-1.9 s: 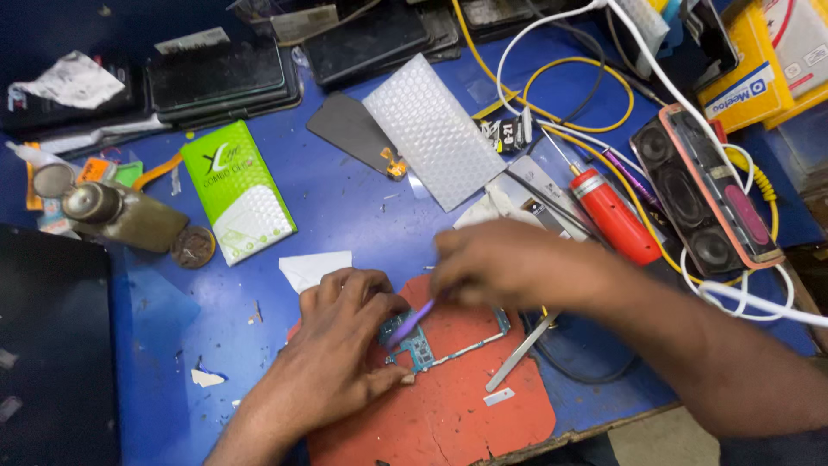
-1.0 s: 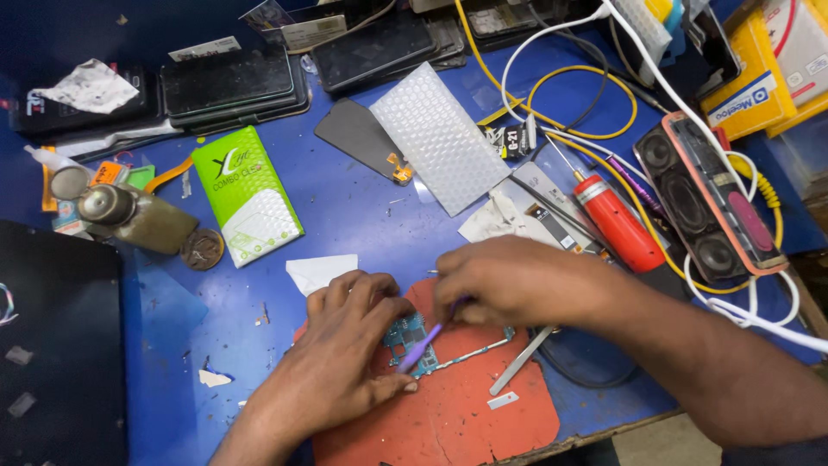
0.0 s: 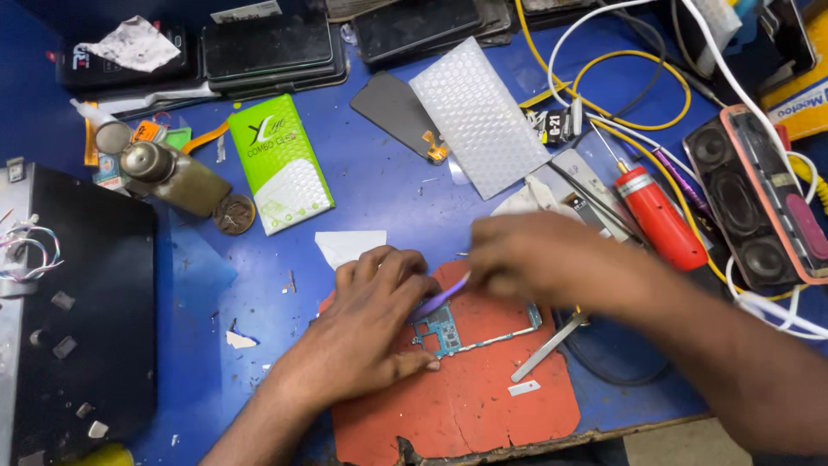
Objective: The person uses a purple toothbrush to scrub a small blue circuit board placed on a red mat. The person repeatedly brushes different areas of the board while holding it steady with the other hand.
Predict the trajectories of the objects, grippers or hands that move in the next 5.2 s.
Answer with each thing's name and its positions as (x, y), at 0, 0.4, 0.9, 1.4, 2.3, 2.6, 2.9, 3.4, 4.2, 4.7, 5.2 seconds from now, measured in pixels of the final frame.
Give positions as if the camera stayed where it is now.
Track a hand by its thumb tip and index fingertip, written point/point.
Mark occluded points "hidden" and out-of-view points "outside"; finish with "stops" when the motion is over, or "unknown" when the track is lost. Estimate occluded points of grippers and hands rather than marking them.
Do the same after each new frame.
purple toothbrush: (442, 298) (446, 300) (436, 311) (435, 315) (452, 327) (460, 319) (467, 312) (469, 315) (446, 312) stops
right hand: (496, 292)/(478, 283) (495, 300)/(469, 291) (493, 311)/(477, 299) (494, 312)/(478, 302) (507, 316)/(476, 309) (514, 306)/(490, 303) (514, 292)/(498, 296) (521, 285)/(499, 293) (516, 294)/(482, 294) (495, 311)/(480, 303) (501, 304)/(483, 295)

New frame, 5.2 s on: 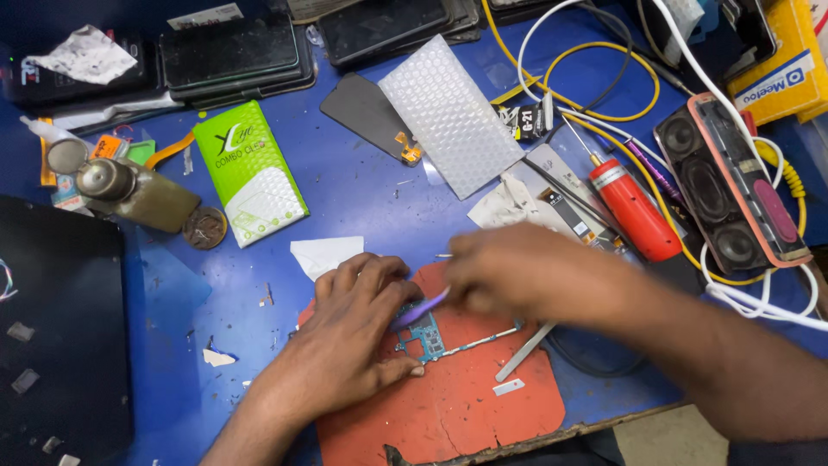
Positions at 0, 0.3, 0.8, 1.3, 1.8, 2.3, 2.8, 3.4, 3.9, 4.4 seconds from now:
folded white tissue: (325, 254) (325, 254) (325, 254) (325, 254) (325, 254) (325, 254) (325, 254) (340, 266) (238, 197) (243, 192)
left hand: (416, 374)/(415, 292) (418, 377)/(416, 292) (419, 374)/(416, 292) (420, 373)/(417, 292) (421, 376)/(417, 294) (415, 379)/(414, 290) (415, 380)/(415, 292) (316, 278)/(323, 265) (209, 233)/(200, 201) (412, 370)/(401, 297)
right hand: (482, 302)/(464, 294) (470, 307)/(455, 300) (486, 298)/(467, 291) (478, 301)/(463, 296) (472, 309)/(463, 299) (484, 301)/(462, 289) (476, 310)/(456, 295) (471, 313)/(457, 303) (467, 317)/(455, 304) (480, 314)/(459, 299)

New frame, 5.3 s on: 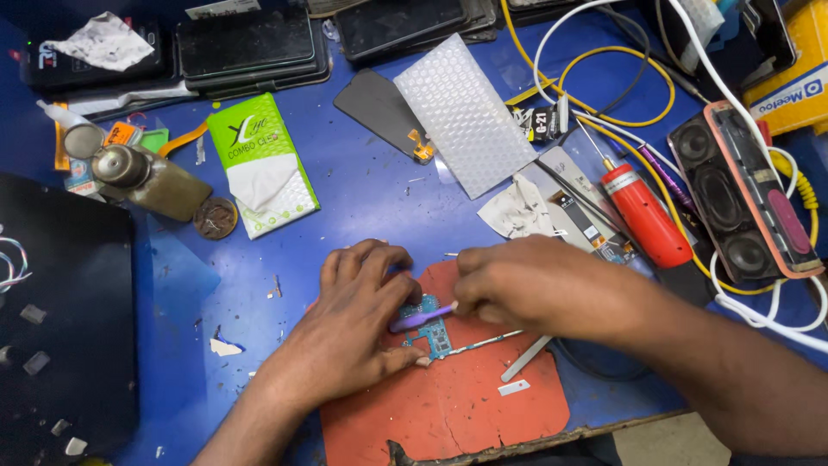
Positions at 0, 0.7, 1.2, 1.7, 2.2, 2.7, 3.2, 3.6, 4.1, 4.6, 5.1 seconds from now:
purple toothbrush: (427, 316) (451, 302) (425, 314) (438, 304) (452, 298) (438, 312) (430, 313) (436, 312) (426, 315) (452, 301) (444, 309)
right hand: (485, 313)/(479, 305) (498, 306)/(470, 296) (489, 312)/(468, 299) (495, 302)/(472, 299) (500, 307)/(484, 292) (495, 312)/(464, 299) (490, 311)/(466, 301) (495, 314)/(468, 304) (488, 319)/(466, 305) (502, 312)/(482, 297) (492, 313)/(468, 305)

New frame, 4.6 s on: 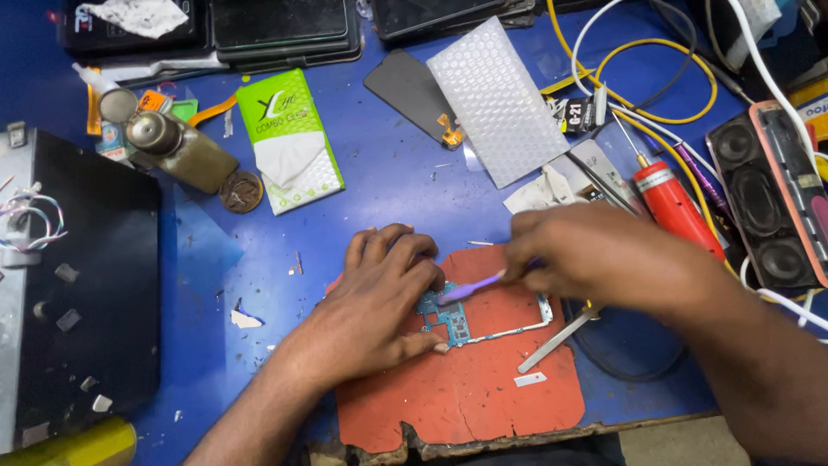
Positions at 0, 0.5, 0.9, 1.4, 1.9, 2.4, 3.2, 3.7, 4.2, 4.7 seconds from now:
purple toothbrush: (472, 287) (465, 294) (467, 288) (473, 302) (450, 316) (448, 297) (465, 284) (449, 294) (442, 301) (462, 286)
right hand: (523, 301)/(503, 285) (514, 301)/(490, 291) (511, 298)/(495, 281) (517, 306)/(501, 297) (505, 313)/(481, 299) (507, 298)/(484, 285) (505, 298)/(493, 283) (504, 299)/(480, 289) (501, 299)/(483, 287) (508, 299)/(491, 285)

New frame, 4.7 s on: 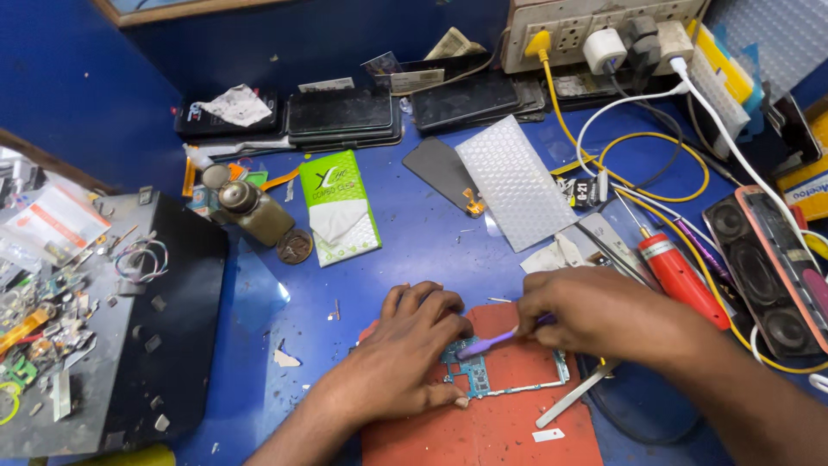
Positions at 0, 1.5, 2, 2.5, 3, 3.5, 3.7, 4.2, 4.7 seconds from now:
purple toothbrush: (489, 343) (492, 350) (468, 360) (481, 347) (490, 342) (471, 356) (480, 350) (493, 346) (472, 366)
right hand: (532, 358)/(516, 344) (535, 362)/(516, 346) (523, 360)/(504, 348) (530, 352)/(509, 342) (537, 350)/(516, 340) (526, 355)/(507, 346) (532, 350)/(507, 342) (531, 360)/(514, 344) (525, 373)/(504, 360)

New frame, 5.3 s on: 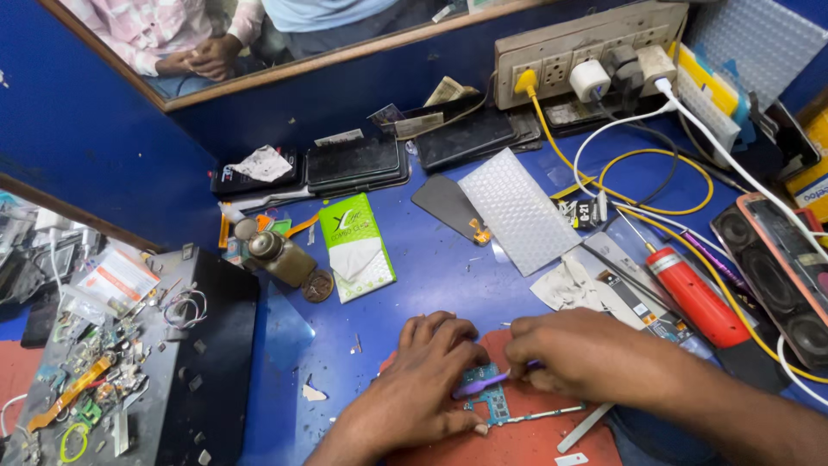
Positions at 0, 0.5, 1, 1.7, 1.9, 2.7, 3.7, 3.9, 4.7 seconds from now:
purple toothbrush: (484, 383) (485, 382) (486, 384) (491, 378) (482, 375) (484, 380) (484, 395) (501, 385) (499, 389)
left hand: (483, 436)/(483, 356) (483, 436)/(480, 358) (478, 431)/(479, 360) (449, 369)/(466, 350) (462, 381)/(472, 350) (462, 372)/(480, 346) (485, 432)/(484, 358) stops
right hand: (537, 380)/(519, 372) (538, 379)/(522, 370) (533, 384)/(523, 373) (513, 388)/(505, 364) (532, 374)/(517, 360) (532, 381)/(518, 365) (529, 391)/(516, 385) (538, 381)/(528, 373) (538, 383)/(517, 377)

